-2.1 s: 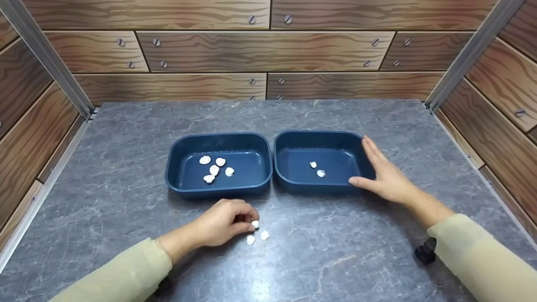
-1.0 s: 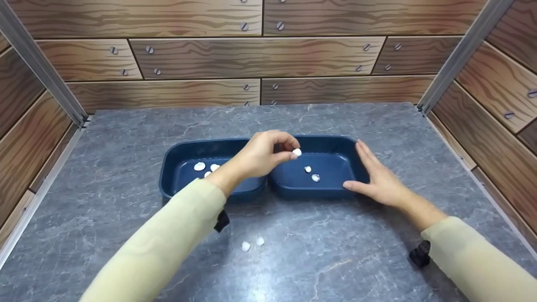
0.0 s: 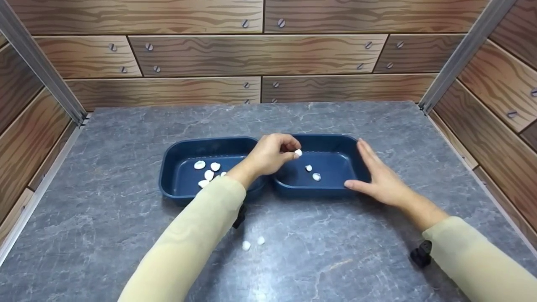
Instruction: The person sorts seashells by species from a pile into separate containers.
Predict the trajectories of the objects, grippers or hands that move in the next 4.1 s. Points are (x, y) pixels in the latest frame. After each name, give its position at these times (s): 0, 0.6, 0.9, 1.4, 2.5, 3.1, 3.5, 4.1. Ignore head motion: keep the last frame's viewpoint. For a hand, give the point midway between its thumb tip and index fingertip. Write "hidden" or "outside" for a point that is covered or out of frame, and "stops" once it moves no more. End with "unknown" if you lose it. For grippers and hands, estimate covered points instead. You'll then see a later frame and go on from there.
small white seashell: (298, 153) (279, 162) stops
left hand: (307, 156) (308, 152) (306, 162) (287, 204) (257, 244) stops

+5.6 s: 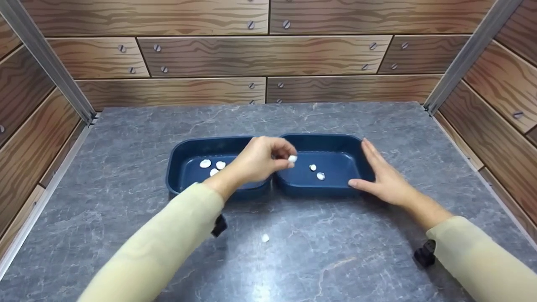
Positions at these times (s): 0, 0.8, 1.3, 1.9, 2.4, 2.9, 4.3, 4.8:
small white seashell: (293, 159) (301, 160) (302, 166) hidden hidden hidden hidden hidden
left hand: (303, 166) (310, 166) (311, 171) (316, 165) (312, 195) (290, 229) (275, 239) (276, 240)

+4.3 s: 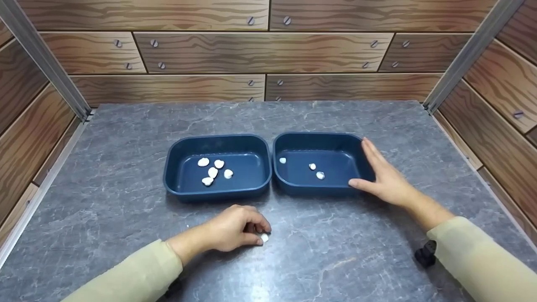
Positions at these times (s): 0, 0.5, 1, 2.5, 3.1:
small white seashell: (264, 238) (264, 239) (263, 237) (279, 198) hidden
left hand: (274, 239) (275, 240) (272, 241) (289, 203) unknown

